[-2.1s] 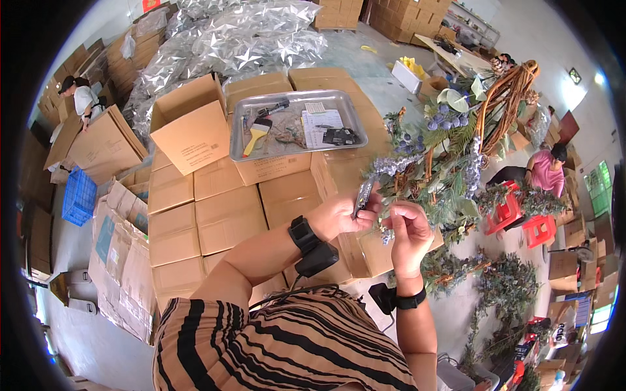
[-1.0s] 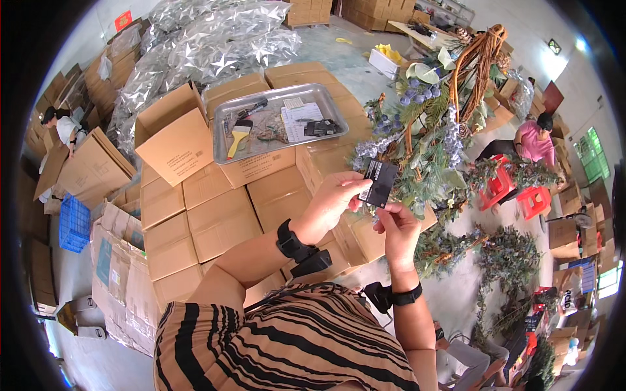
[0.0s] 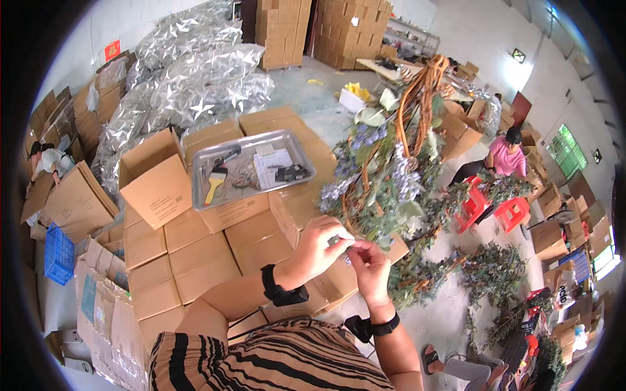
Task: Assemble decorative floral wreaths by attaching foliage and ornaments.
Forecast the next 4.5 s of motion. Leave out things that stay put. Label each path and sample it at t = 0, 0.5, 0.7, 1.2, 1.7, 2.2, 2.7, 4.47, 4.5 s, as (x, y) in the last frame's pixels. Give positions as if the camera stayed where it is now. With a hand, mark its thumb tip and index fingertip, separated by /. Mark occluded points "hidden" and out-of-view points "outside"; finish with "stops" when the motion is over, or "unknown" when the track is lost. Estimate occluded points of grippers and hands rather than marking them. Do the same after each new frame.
black hang tag: (339, 243) (381, 241) (397, 240) (436, 237) (435, 223) (432, 220) hidden hidden hidden
rattan cone tree with foliage and blue flowers: (387, 164) (387, 164) (387, 164) (387, 164) (384, 158) (382, 164) (397, 172) (419, 178) (419, 178)
left hand: (351, 241)/(347, 238) (397, 243)/(399, 239) (427, 245)/(431, 239) (441, 222)/(444, 218) (399, 200)/(395, 180) (384, 192)/(387, 186) (379, 199)/(382, 194) (382, 194)/(382, 190) (380, 194)/(381, 190)
right hand: (354, 252)/(355, 245) (402, 247)/(402, 238) (417, 244)/(416, 236) (432, 224)/(431, 221) (430, 208)/(429, 206) (427, 206)/(426, 204) (410, 194)/(408, 191) (385, 187)/(384, 181) (385, 187)/(384, 181)

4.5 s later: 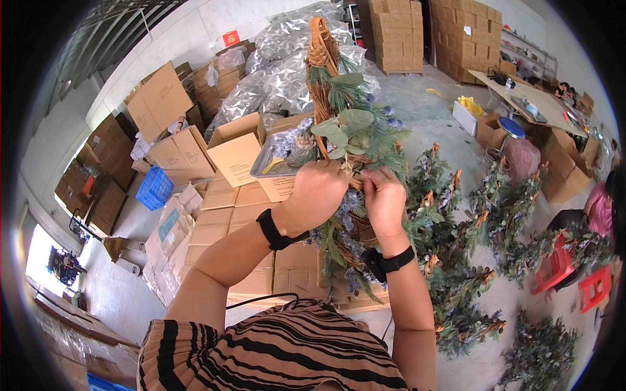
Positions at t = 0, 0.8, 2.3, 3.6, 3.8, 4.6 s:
black hang tag: hidden hidden (368, 212) (356, 201) (357, 200) (364, 205)
left hand: (340, 180)/(340, 176) (337, 184)/(339, 180) (349, 177)/(350, 169) (335, 165)/(337, 158) (343, 162)/(335, 163) (353, 168)/(353, 165)
right hand: (368, 180)/(366, 173) (379, 186)/(381, 190) (371, 174)/(371, 174) (355, 165)/(351, 165) (354, 165)/(350, 162) (379, 189)/(375, 183)

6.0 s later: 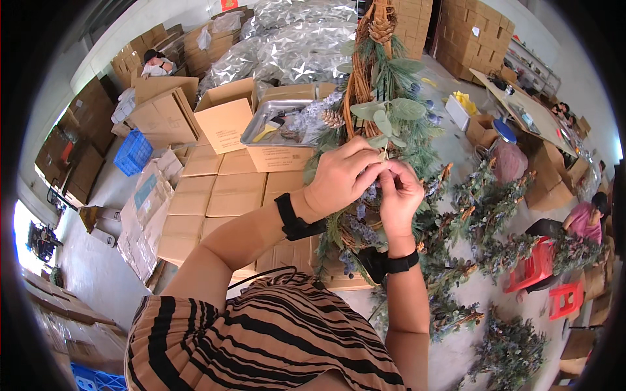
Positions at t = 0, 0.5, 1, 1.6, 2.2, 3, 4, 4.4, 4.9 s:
left hand: (379, 167)/(379, 159) (374, 170)/(385, 160) (380, 168)/(380, 162) (378, 168)/(375, 165) (376, 167)/(370, 166) (373, 166)/(372, 165) (371, 170)/(375, 165) (373, 170)/(372, 168) (370, 172)/(371, 169)

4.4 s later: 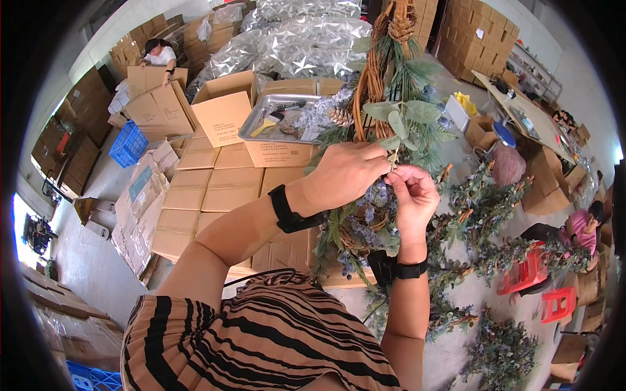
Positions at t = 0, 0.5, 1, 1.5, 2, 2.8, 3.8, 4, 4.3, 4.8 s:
right hand: (392, 177)/(399, 168) (392, 178)/(398, 170) (392, 178)/(397, 172) (394, 179)/(396, 172) (393, 178)/(396, 174) (405, 174)/(400, 181) (402, 176)/(396, 177) (398, 175)/(395, 174) stops

